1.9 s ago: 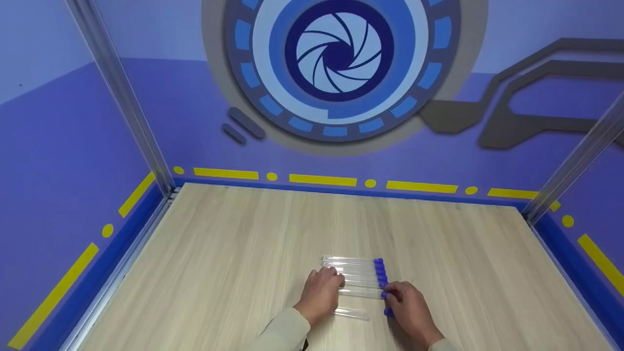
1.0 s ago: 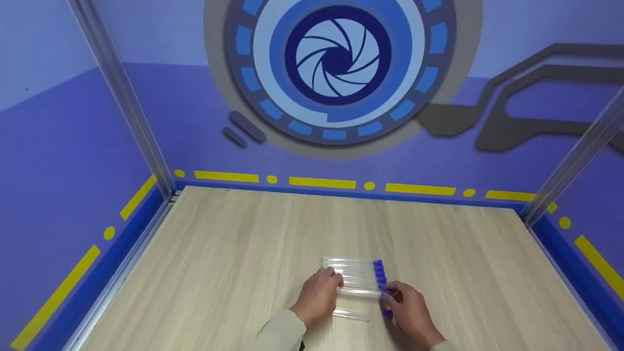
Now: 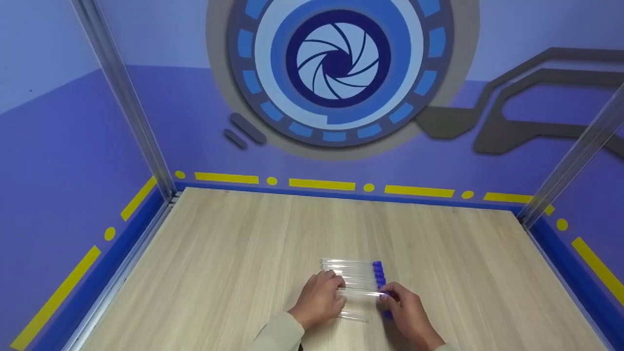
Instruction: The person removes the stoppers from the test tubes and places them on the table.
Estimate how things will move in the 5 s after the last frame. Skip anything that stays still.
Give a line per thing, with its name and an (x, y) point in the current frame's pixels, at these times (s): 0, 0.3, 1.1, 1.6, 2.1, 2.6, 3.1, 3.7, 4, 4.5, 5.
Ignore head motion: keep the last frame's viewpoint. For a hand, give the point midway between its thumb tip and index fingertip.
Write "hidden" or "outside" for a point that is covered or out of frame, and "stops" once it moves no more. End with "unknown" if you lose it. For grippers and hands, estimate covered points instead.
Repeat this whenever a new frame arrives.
clear test tube: (355, 292) (355, 292) (355, 293) (355, 297) (356, 304) (357, 304) (356, 298) (356, 297) (357, 299) (356, 299) (355, 291)
blue stopper: (383, 294) (383, 295) (381, 295) (380, 300) (380, 310) (381, 311) (383, 299) (384, 299) (383, 304) (384, 303) (385, 293)
left hand: (344, 295) (353, 296) (352, 296) (351, 301) (351, 307) (350, 306) (350, 301) stops
right hand: (385, 297) (382, 296) (382, 296) (382, 304) (381, 313) (382, 312) (383, 300) (384, 300) (383, 307) (384, 306) (387, 294)

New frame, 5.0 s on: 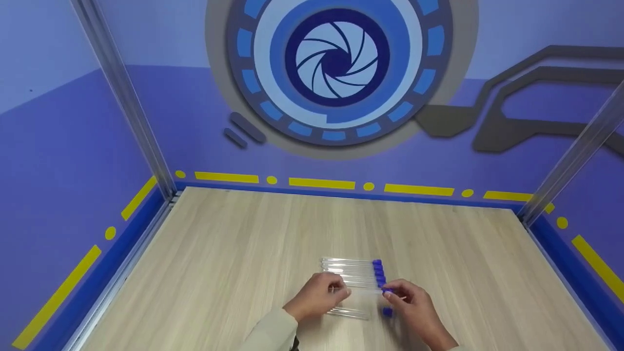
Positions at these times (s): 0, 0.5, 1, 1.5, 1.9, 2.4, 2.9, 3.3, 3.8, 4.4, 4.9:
clear test tube: (355, 290) (354, 290) (353, 295) (351, 299) stops
blue stopper: (385, 292) (387, 294) (388, 295) (385, 299) (385, 301) (384, 305) stops
left hand: (349, 296) (347, 297) (344, 298) (342, 300) (340, 302) (338, 304) (338, 303) (338, 302) (339, 297) (338, 289) (337, 285)

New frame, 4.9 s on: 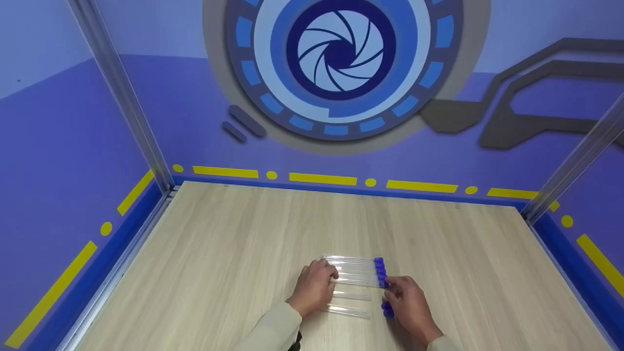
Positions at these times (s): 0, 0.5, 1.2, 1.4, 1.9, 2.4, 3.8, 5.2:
clear test tube: (353, 283) (354, 285) (353, 289) (353, 289) (355, 286) (355, 283) (354, 283) (355, 297)
blue stopper: (384, 285) (383, 288) (382, 291) (383, 291) (383, 289) (380, 286) (377, 286) (374, 301)
left hand: (338, 283) (338, 283) (338, 284) (338, 285) (341, 286) (349, 288) (357, 289) (357, 299)
right hand: (389, 289) (387, 291) (386, 292) (385, 291) (386, 289) (383, 288) (376, 287) (374, 304)

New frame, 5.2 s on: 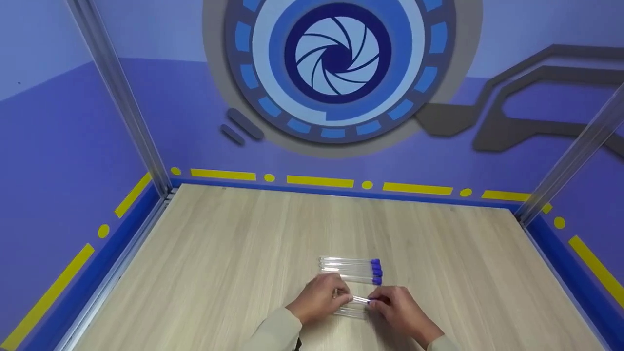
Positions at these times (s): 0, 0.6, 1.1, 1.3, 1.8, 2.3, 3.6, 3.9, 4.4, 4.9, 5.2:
blue stopper: (371, 302) (373, 296) (376, 287) (376, 287) (374, 294) (374, 306) (375, 290) (378, 288) stops
left hand: (354, 300) (355, 298) (357, 291) (358, 291) (356, 296) (355, 303) (352, 290) stops
right hand: (371, 305) (375, 298) (378, 287) (378, 286) (377, 296) (375, 308) (378, 290) stops

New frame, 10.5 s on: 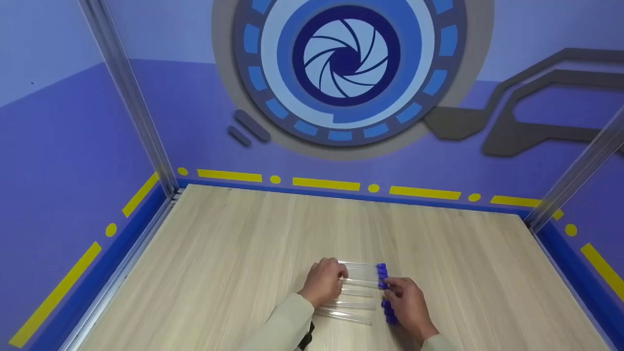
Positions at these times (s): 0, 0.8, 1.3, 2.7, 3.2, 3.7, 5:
blue stopper: (383, 286) (383, 289) (382, 291) (379, 284) (378, 290) (377, 299) (382, 289)
left hand: (345, 282) (345, 283) (346, 286) (361, 286) (363, 288) (360, 298) (360, 294)
right hand: (389, 288) (387, 291) (387, 291) (382, 286) (381, 292) (380, 303) (386, 290)

